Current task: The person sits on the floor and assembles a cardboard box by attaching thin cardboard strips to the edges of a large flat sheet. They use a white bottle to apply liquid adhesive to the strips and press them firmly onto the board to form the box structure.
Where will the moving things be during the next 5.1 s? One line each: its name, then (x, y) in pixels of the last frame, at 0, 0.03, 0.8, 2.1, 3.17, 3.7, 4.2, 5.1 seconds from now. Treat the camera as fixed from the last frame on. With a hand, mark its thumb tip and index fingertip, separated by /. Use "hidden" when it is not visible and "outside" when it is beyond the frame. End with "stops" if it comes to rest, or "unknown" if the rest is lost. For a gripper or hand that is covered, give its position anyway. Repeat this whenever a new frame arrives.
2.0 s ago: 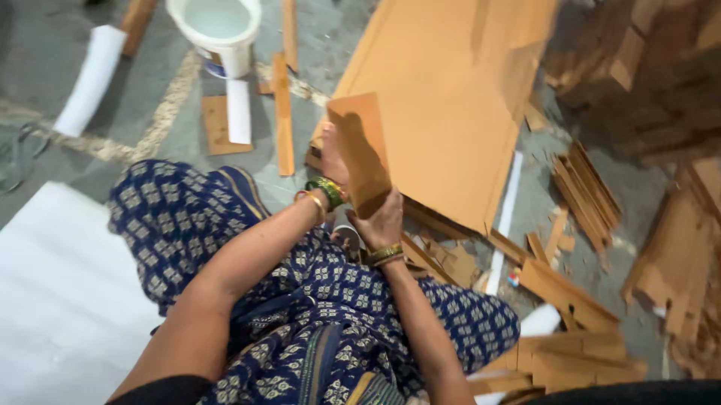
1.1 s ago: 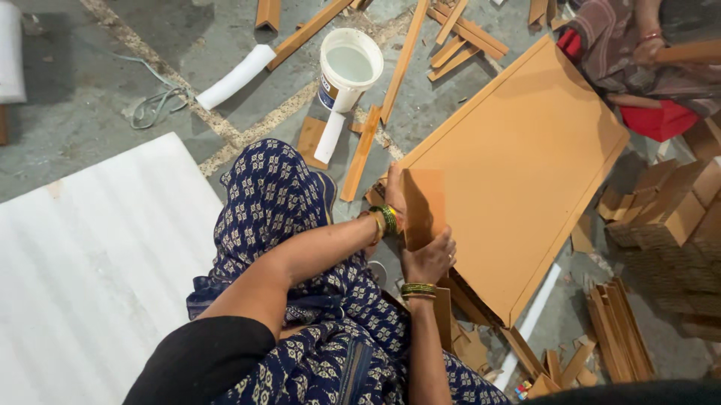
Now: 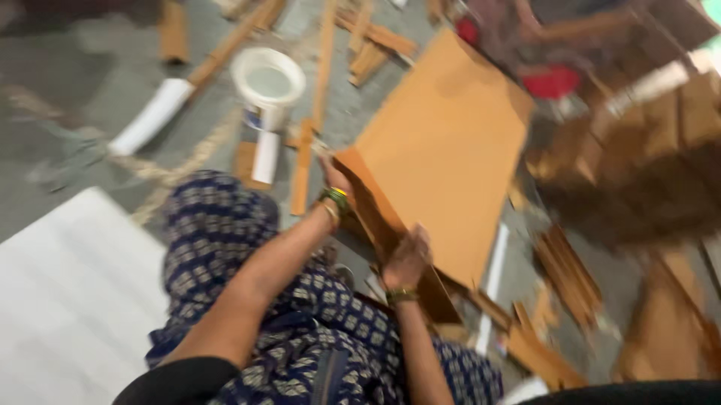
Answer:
long folded cardboard edge strip: (391, 231) (392, 233) (385, 234) (373, 191) (354, 184) (385, 188) (391, 209) (436, 250)
left hand: (337, 156)/(349, 159) (319, 155)/(345, 156) (341, 192)/(354, 193) (356, 201)/(375, 197) (336, 213)/(353, 197) (348, 190)/(367, 182) (348, 147)/(372, 144) (372, 185)/(376, 182)
right hand: (378, 239)/(418, 220) (380, 241)/(419, 222) (382, 257)/(415, 233) (395, 269)/(434, 247) (402, 271)/(426, 249) (401, 282)/(427, 271) (425, 305)/(457, 278) (533, 321)/(536, 314)

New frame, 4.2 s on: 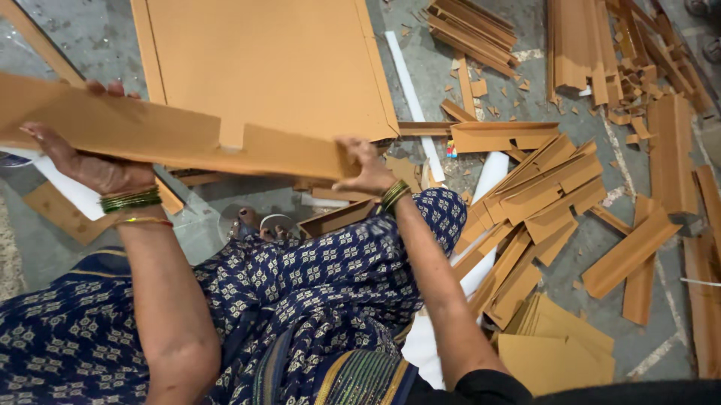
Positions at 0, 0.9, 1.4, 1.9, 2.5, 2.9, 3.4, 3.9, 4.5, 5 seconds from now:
long folded cardboard edge strip: (203, 141) (289, 139) (286, 144) (286, 173) (276, 168) (277, 165) (280, 164) (280, 163) (273, 162) (272, 162)
left hand: (36, 133)/(76, 93) (141, 141)/(151, 126) (153, 157)/(164, 160) (146, 196)/(151, 192) (170, 189)/(163, 187) (180, 182)/(160, 189) (167, 187)/(165, 187) (154, 186)/(166, 187) (155, 181)/(163, 176) (159, 178)/(170, 180)
right hand: (336, 188)/(346, 134) (433, 120)/(433, 108) (431, 110)/(410, 118) (404, 132)/(385, 144) (403, 142)/(391, 146) (396, 139)/(387, 142) (398, 134)/(390, 134) (393, 139)/(392, 139) (401, 146)/(397, 144) (393, 136)/(388, 138)

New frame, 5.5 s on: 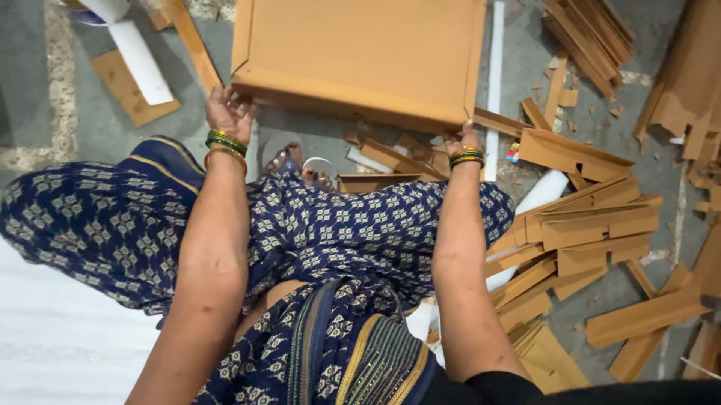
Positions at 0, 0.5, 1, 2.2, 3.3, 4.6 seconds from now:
long folded cardboard edge strip: (349, 101) (348, 104) (345, 103) (333, 105) (341, 106) (338, 93)
left hand: (218, 84)/(234, 86) (232, 83)/(228, 95) (230, 82)/(229, 87) (226, 85)/(230, 90) (252, 83)/(237, 83) (366, 101)/(385, 82)
right hand: (471, 115)/(462, 120) (472, 119)/(465, 128) (461, 110)/(458, 116) (455, 110)/(453, 115) (439, 103)/(473, 129) (444, 90)/(494, 111)

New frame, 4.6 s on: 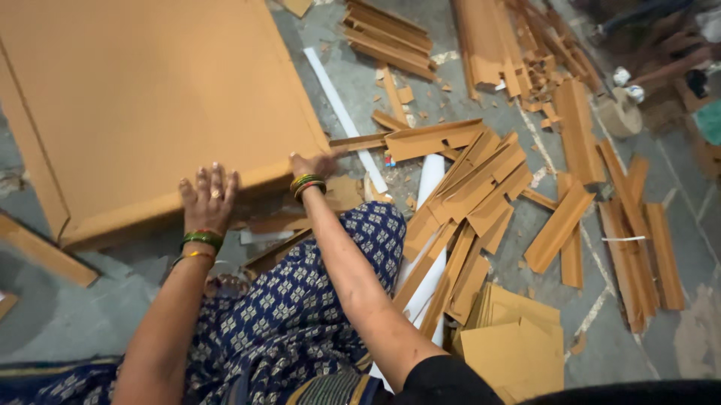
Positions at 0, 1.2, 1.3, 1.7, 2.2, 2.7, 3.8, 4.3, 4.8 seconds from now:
left hand: (225, 196)/(233, 172) (221, 202)/(220, 187) (221, 201)/(220, 187) (222, 203)/(221, 190) (221, 202)/(221, 189) (220, 203)/(221, 185) stops
right hand: (294, 151)/(346, 147) (237, 202)/(230, 179) stops

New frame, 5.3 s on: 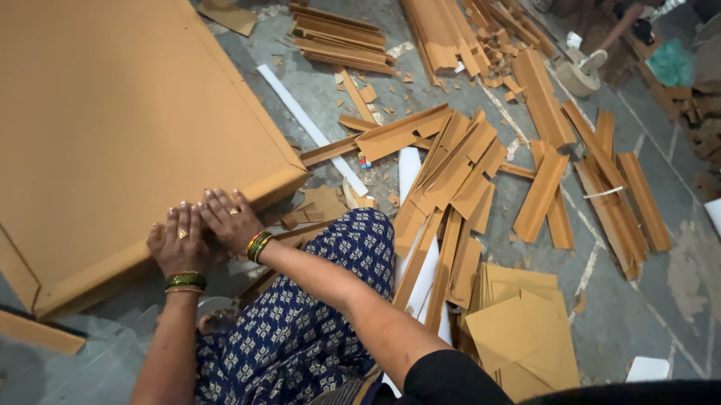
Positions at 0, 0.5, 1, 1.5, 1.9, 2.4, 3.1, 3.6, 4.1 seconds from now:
long folded cardboard edge strip: (172, 237) (183, 215) (186, 228) (187, 223) (184, 226) (186, 226) (190, 223) (192, 223) (188, 228)
left hand: (195, 228)/(194, 210) (153, 252)/(104, 206) (115, 289)/(45, 239) (117, 270)/(4, 258) (116, 277)/(26, 265) (107, 273)/outside (53, 282)/(64, 279) (60, 283)/(60, 282) (29, 297)/(52, 301)
right hand: (213, 222)/(202, 202) (274, 184)/(259, 147) (301, 181)/(285, 155) (284, 180)/(307, 131) (284, 157)/(316, 146) (309, 148)/(304, 148) (307, 150)/(301, 156) (295, 157)/(292, 158) (292, 158)/(290, 163)

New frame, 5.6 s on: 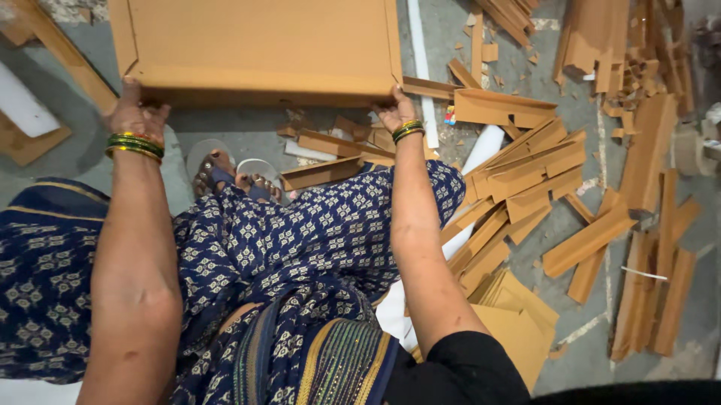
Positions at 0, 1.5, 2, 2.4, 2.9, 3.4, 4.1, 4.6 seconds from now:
long folded cardboard edge strip: (264, 89) (267, 85) (265, 84) (265, 81) (263, 77) stops
left hand: (129, 77)/(136, 84) (150, 70)/(133, 79) (157, 66)/(156, 72) (154, 75)/(140, 72) (147, 64)/(140, 63) (152, 66)/(145, 65) (150, 66)/(149, 63) (149, 68)/(133, 66)
right hand: (397, 78)/(385, 80) (392, 78)/(397, 91) (396, 72)/(402, 90) (392, 69)/(395, 80) (393, 65)/(396, 80) (387, 66)/(391, 75) (389, 68)/(402, 82) (389, 67)/(399, 79)

